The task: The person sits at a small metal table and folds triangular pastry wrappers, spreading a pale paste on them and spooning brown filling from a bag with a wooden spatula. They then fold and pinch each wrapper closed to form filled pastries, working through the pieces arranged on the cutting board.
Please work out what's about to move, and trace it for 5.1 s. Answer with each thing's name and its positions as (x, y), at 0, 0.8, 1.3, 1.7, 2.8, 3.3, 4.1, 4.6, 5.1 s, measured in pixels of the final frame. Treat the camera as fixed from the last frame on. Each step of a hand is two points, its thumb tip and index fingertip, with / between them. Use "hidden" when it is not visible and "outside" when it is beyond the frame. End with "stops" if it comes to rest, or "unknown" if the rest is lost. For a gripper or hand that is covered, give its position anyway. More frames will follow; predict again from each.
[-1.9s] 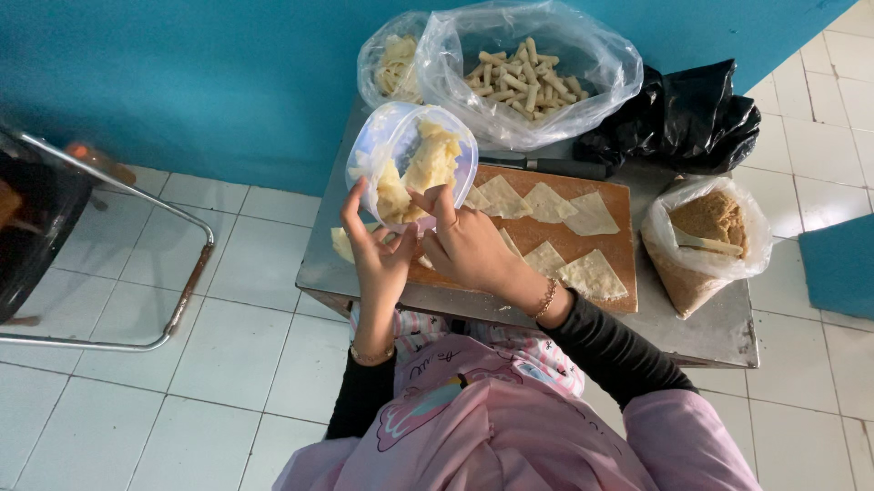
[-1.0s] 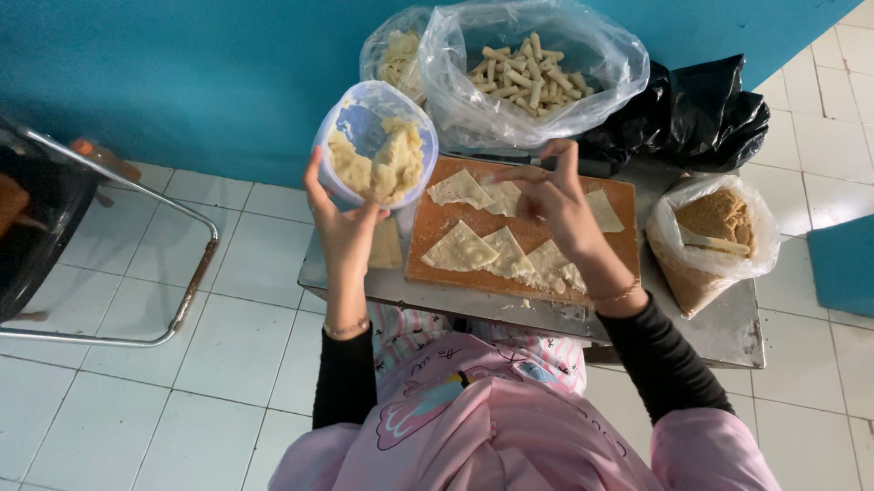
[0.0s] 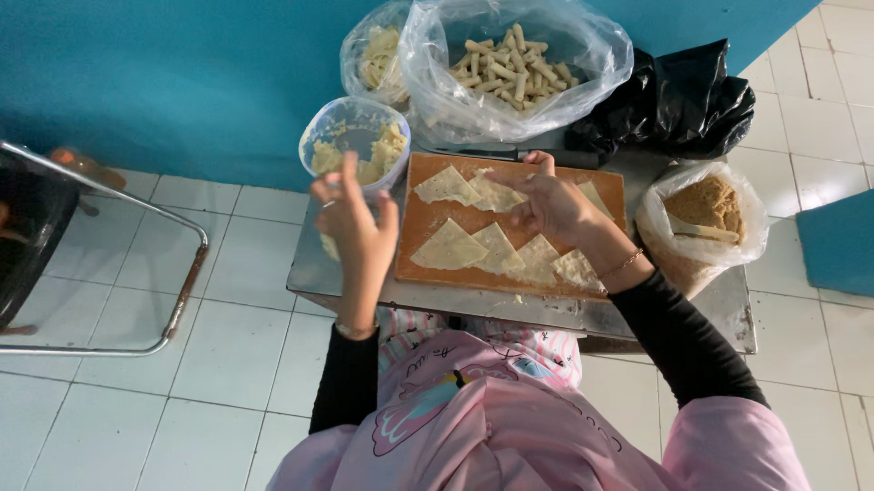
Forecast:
left hand: (383, 192)/(348, 151) (480, 227)/(489, 206) (477, 228)/(491, 206) (476, 228)/(492, 208) (451, 220)/(455, 204) (450, 221)/(454, 199) (447, 222)/(452, 206) (450, 218)/(455, 198) (445, 206)/(441, 199)
right hand: (524, 180)/(529, 162) (524, 217)/(500, 192) (512, 203)/(497, 172) (505, 225)/(497, 200) (467, 163)/(467, 141) (474, 211)/(459, 169) (457, 218)/(454, 190) (486, 187)/(486, 166) (490, 175)/(486, 153)

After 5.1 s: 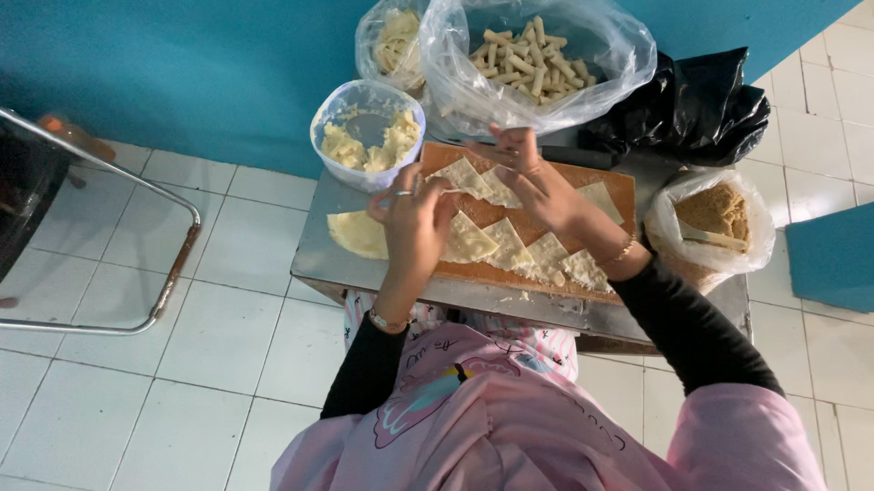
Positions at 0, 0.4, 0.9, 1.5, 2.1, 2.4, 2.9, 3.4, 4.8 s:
left hand: (451, 198)/(448, 191) (381, 178)/(368, 189) (351, 182)/(340, 192) (305, 188)/(299, 200) (305, 184)/(300, 190) (307, 182)/(299, 186) (307, 183)/(300, 185) (305, 185)/(299, 186) (294, 186)/(290, 188)
right hand: (499, 170)/(497, 147) (437, 135)/(426, 113) (452, 175)/(442, 148) (479, 159)/(480, 143) (475, 173)/(438, 147) (472, 193)/(449, 149) (457, 139)/(449, 123) (459, 106)/(455, 114) (615, 173)/(626, 148)

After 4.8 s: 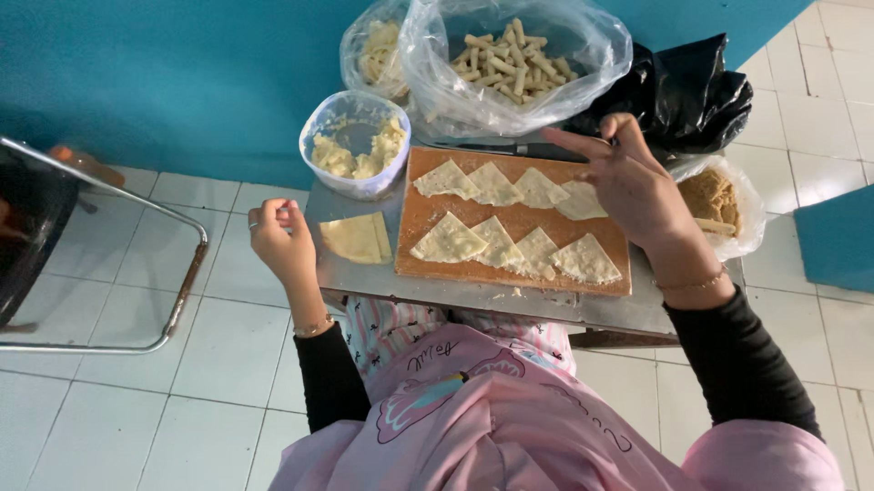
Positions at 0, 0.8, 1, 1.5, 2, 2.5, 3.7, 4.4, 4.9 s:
small wooden spatula: (709, 226) (677, 221) (678, 213) (719, 222) (704, 207) (705, 208) (719, 206) (694, 229) (490, 228)
left hand: (292, 199)/(288, 201) (274, 195)/(283, 211) (275, 198)/(283, 211) (276, 201)/(283, 213) (279, 199)/(285, 212) (281, 201)/(286, 212) (282, 200)/(287, 212) (296, 206)/(291, 213) (409, 249)/(429, 233)
right hand: (602, 166)/(610, 140) (688, 223)/(694, 231) (694, 221)/(700, 227) (729, 239)/(733, 247) (701, 232)/(706, 234) (725, 234)/(729, 246) (692, 229)/(695, 224) (731, 229)/(713, 245) (509, 220)/(510, 216)

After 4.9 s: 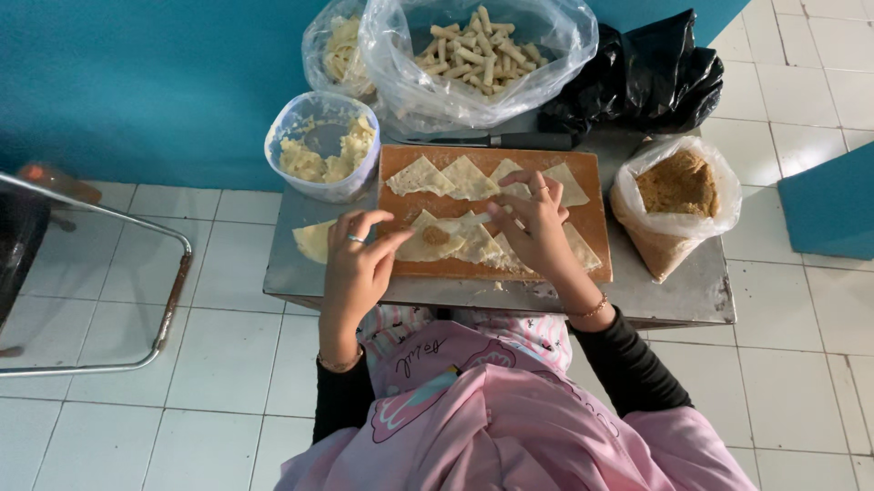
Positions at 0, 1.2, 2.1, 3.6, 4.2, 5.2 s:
small wooden spatula: (472, 221) (493, 213) (515, 241) (552, 257) (552, 257) (599, 258)
left hand: (391, 249)/(410, 231) (413, 250)/(424, 235) (452, 255)/(473, 238) (489, 262)/(504, 251) (489, 264)/(506, 250) (533, 268)/(559, 252)
right hand: (490, 213)/(492, 208) (515, 205)/(517, 204) (536, 238)/(541, 239) (583, 261)/(583, 262) (585, 261)/(586, 263) (629, 272)/(633, 274)

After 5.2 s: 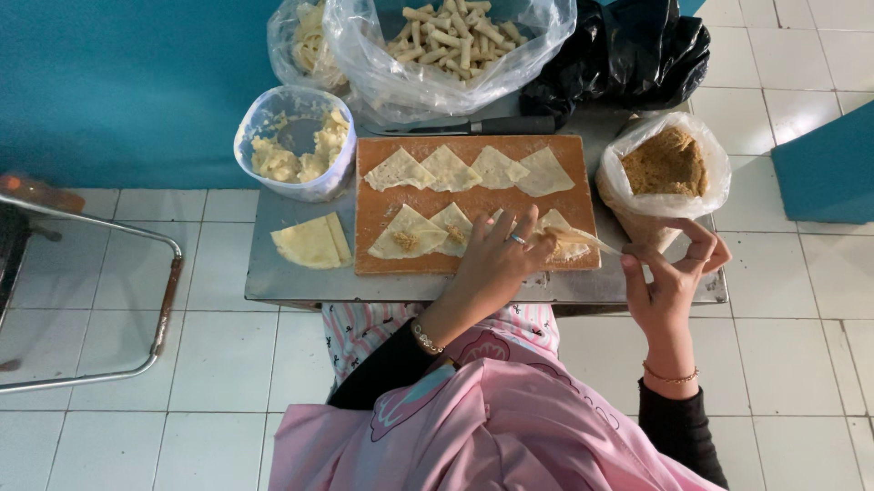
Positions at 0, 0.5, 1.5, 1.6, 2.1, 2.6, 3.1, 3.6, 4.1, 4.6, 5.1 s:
small wooden spatula: (590, 241) (591, 242) (689, 177) (693, 175) (551, 149) (440, 146) (438, 147) (458, 144) (484, 150) (485, 151) (526, 142)
left hand: (524, 255)/(549, 237) (529, 259)/(567, 234) (521, 230)/(529, 219) (513, 219)/(520, 207) (419, 186)/(426, 171) (386, 191)/(401, 165) (383, 195)/(397, 160) (395, 191)/(415, 163) (415, 186)/(446, 157) (416, 189)/(443, 163) (451, 182)/(485, 155)
right hand: (621, 254)/(625, 256) (623, 258)/(628, 258) (730, 182)/(716, 196) (740, 178)/(726, 191) (590, 134)/(584, 149) (456, 128)/(462, 126) (451, 131)/(456, 127) (483, 128)/(485, 126) (502, 136)/(508, 134) (507, 136)/(510, 138) (554, 130)/(557, 126)

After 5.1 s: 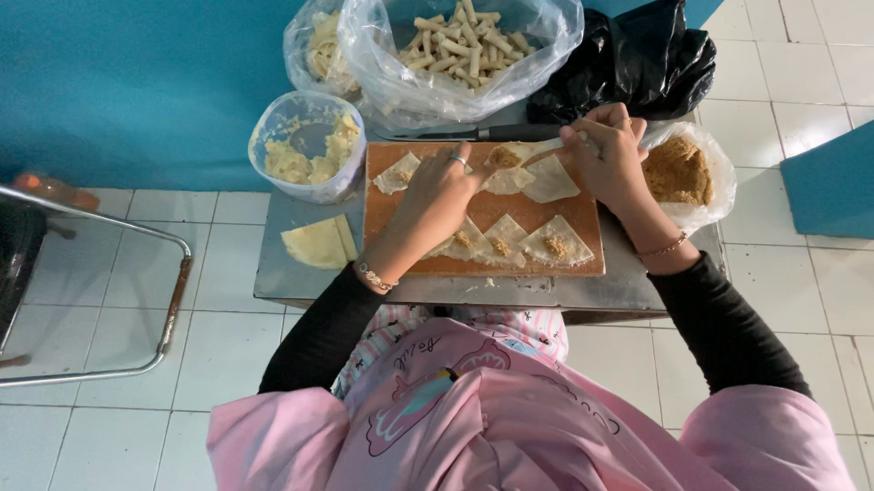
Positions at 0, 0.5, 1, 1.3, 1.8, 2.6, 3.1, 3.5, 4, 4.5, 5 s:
small wooden spatula: (533, 150) (531, 155) (531, 156) (532, 156) (584, 159) (593, 163) (613, 156) (688, 173) (667, 176) stops
triangular pastry wrapper: (438, 247) (438, 247) (438, 247) (438, 247) (438, 247) (438, 247) (438, 247) (438, 247) (438, 247) (438, 247) (413, 238)
left hand: (458, 187)/(492, 162) (479, 183)/(502, 164) (472, 182)/(496, 167) (476, 185)/(491, 173) (501, 185)/(538, 159) (512, 193)/(542, 174) (524, 182)/(537, 178) (521, 168)/(519, 170) (400, 232)/(386, 228) (391, 251)/(376, 245) (398, 245)/(390, 246)
right hand: (561, 139)/(564, 135) (554, 144)/(561, 143) (555, 145)/(561, 143) (557, 145)/(562, 145) (614, 147)/(615, 154) (611, 155)/(614, 161) (645, 148)/(648, 147) (731, 177)/(727, 180) (582, 193)/(598, 187) (445, 242)/(455, 231) (438, 248)/(443, 233)

